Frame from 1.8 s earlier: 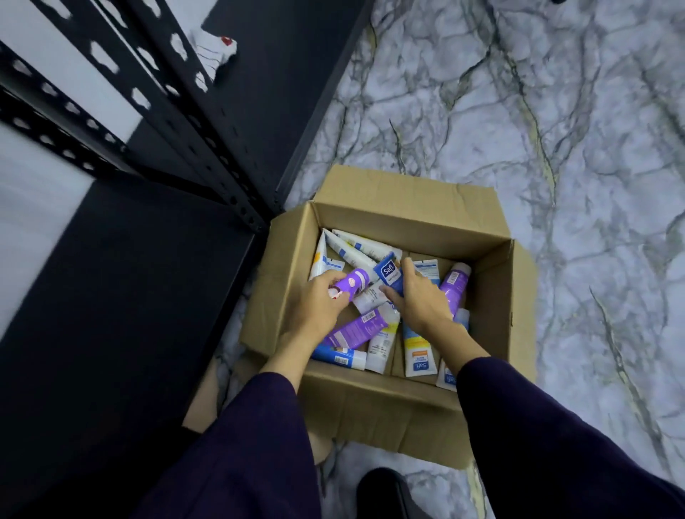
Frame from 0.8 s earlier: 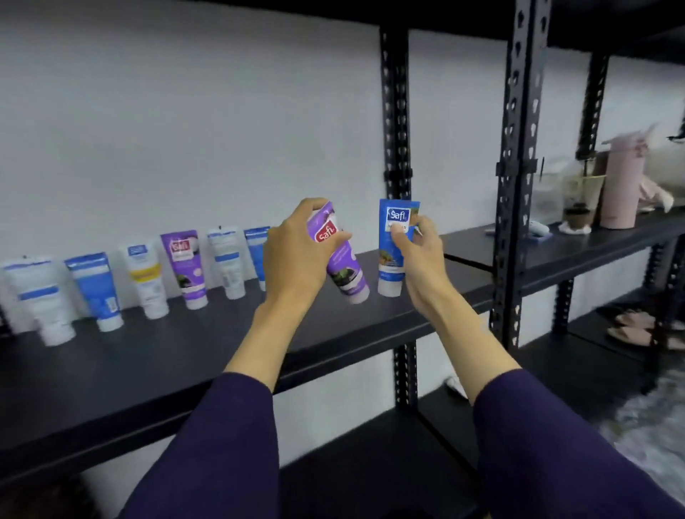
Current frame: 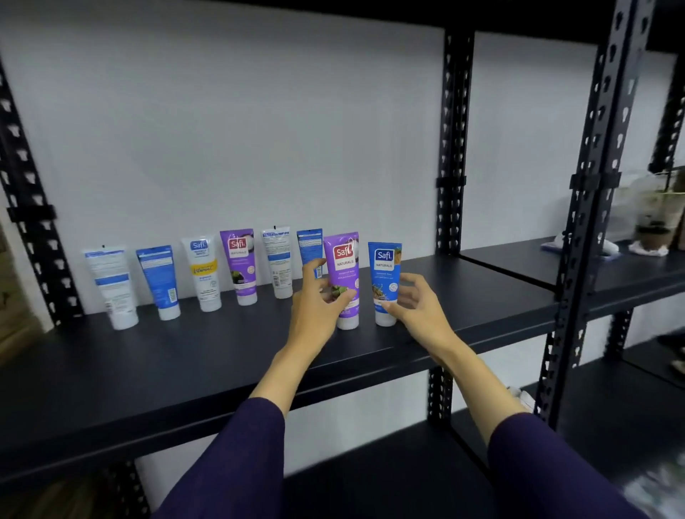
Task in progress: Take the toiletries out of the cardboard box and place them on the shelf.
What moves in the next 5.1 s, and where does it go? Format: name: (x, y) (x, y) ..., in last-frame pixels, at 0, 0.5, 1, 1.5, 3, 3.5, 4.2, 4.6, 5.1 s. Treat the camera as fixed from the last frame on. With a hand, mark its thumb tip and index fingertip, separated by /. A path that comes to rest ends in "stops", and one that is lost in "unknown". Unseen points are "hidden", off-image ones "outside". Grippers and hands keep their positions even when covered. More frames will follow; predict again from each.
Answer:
purple Safi tube: (344, 278) (346, 262) (342, 245) (340, 246) hidden hidden hidden hidden hidden
blue Safi tube with fruit picture: (384, 281) (389, 265) (368, 251) (366, 249) hidden hidden hidden hidden hidden
white tube with blue stripe: outside outside outside outside outside outside outside outside (585, 465)
white tube with blue stripe: outside outside outside outside outside outside outside outside (662, 504)
left hand: (354, 289)/(326, 260) (361, 289)/(342, 269) (353, 271)/(334, 257) (348, 270)/(332, 260) outside outside outside outside (607, 495)/(607, 435)
right hand: (381, 300)/(393, 275) (377, 286)/(386, 270) (358, 269)/(369, 257) (362, 271)/(369, 253) outside outside outside outside outside/(675, 518)

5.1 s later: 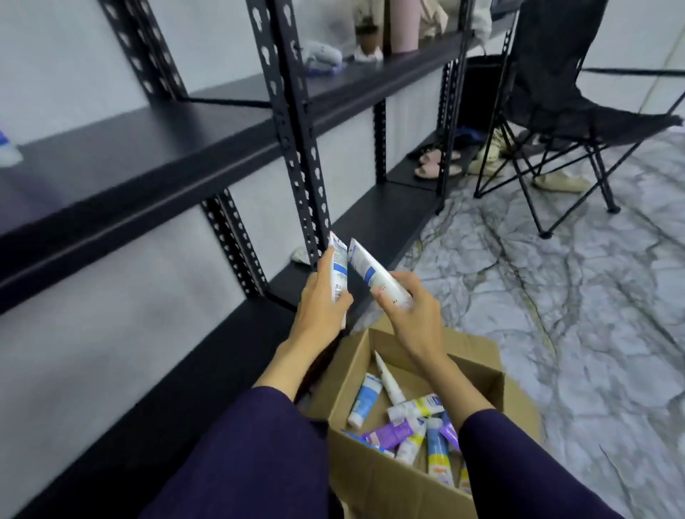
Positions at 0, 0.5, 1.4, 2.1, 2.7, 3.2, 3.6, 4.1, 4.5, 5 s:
white tube with blue stripe: (338, 273) outside outside (13, 104) (28, 88) (18, 83) stops
white tube with blue stripe: (378, 275) (24, 44) (20, 98) (71, 86) (84, 78) (84, 78) (75, 76) stops
left hand: (344, 289)/(336, 241) outside outside (48, 145)/(12, 121) (62, 129)/(40, 119) (60, 125)/(40, 123) (55, 118)/(43, 115) (207, 93)/(212, 91) (421, 291)/(418, 285) (383, 395)/(380, 394)
right hand: (376, 290)/(385, 281) (13, 62)/(50, 49) (29, 165)/(52, 104) (90, 141)/(104, 122) (98, 123)/(108, 106) (108, 123)/(114, 103) (86, 104)/(83, 93) (245, 94)/(244, 78) (449, 297)/(446, 289) (433, 405)/(428, 398)

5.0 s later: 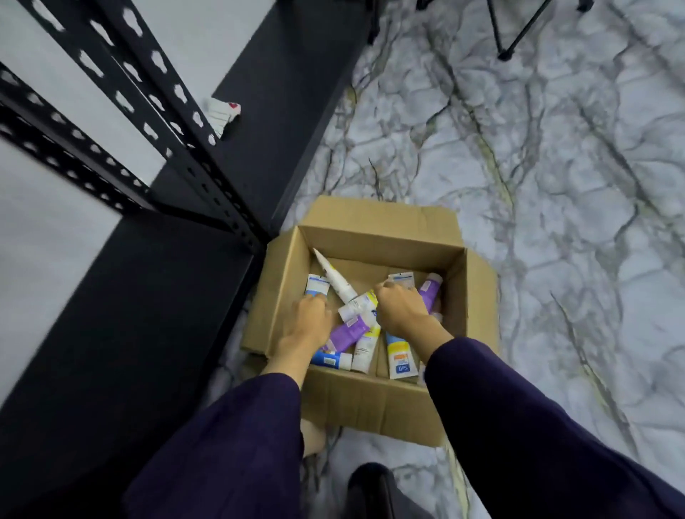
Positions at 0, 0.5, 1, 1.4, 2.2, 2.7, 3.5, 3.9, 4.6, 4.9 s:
white tube with blue stripe: (335, 277) (335, 277) (338, 290) (343, 295) hidden hidden hidden hidden hidden hidden
left hand: (327, 307)/(324, 304) (334, 287)/(331, 259) (328, 275)/(338, 266) (329, 293)/(337, 275) unknown
right hand: (387, 305)/(381, 295) (376, 306)/(364, 288) (374, 309)/(360, 290) (374, 329)/(372, 305) unknown

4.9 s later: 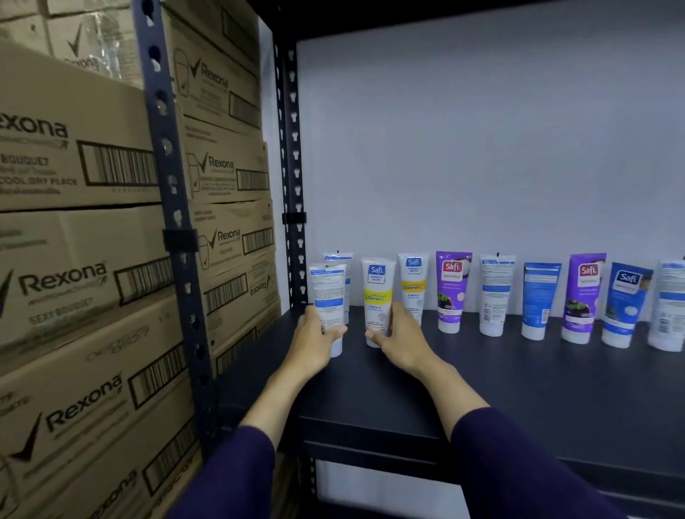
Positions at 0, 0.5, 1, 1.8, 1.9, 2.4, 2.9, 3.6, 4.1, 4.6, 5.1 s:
light blue tube with white top: outside outside outside outside outside outside outside outside outside outside (459, 319)
purple Safi tube: outside outside outside outside outside outside outside outside hidden outside (558, 321)
left hand: (342, 325)/(330, 306) (337, 316)/(327, 301) (327, 302)/(319, 293) outside unknown
right hand: (367, 331)/(377, 311) (366, 331)/(372, 308) (381, 329)/(389, 318) unknown

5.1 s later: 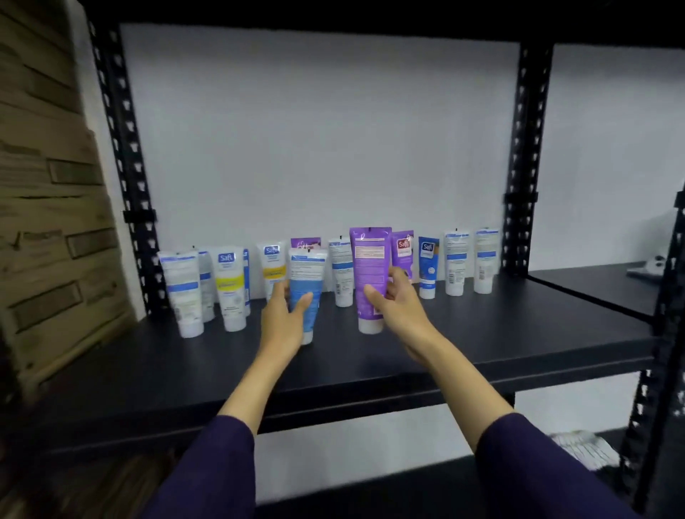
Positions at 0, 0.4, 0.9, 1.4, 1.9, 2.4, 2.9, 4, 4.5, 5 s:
light blue tube with white top: (306, 291) (274, 286) stops
purple Safi tube: (371, 278) (325, 284) (312, 281) stops
left hand: (308, 293)/(301, 278) (280, 307)/(271, 291) (283, 312)/(272, 299) (280, 309)/(265, 297) (281, 309)/(266, 303) (271, 310)/(259, 305) (519, 313)/(510, 306) outside outside outside
right hand: (365, 283)/(370, 267) (319, 291)/(326, 272) (310, 313)/(317, 295) (312, 310)/(318, 295) (313, 311)/(322, 302) (326, 321)/(325, 313) (574, 338)/(569, 323) outside outside outside

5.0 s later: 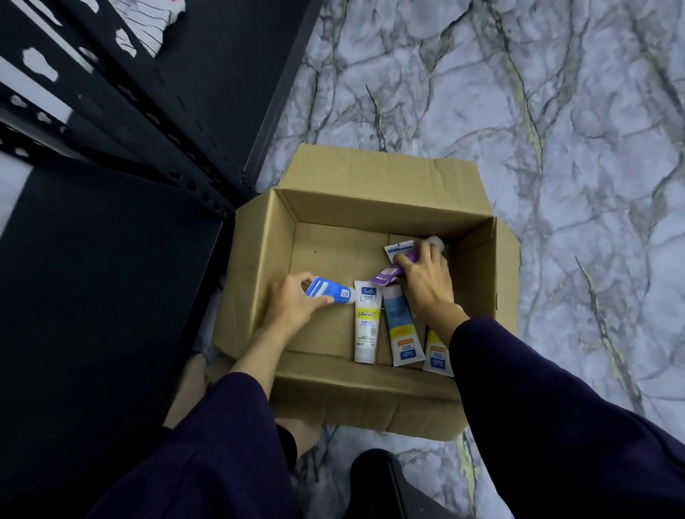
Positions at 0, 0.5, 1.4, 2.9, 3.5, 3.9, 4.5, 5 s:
blue tube with white cap: (331, 291) (307, 259) hidden hidden hidden hidden hidden hidden
purple Safi tube: (405, 264) (355, 248) hidden hidden hidden hidden hidden hidden
left hand: (334, 298)/(322, 292) (311, 251)/(303, 261) unknown
right hand: (401, 279)/(401, 252) (348, 254)/(367, 258) unknown

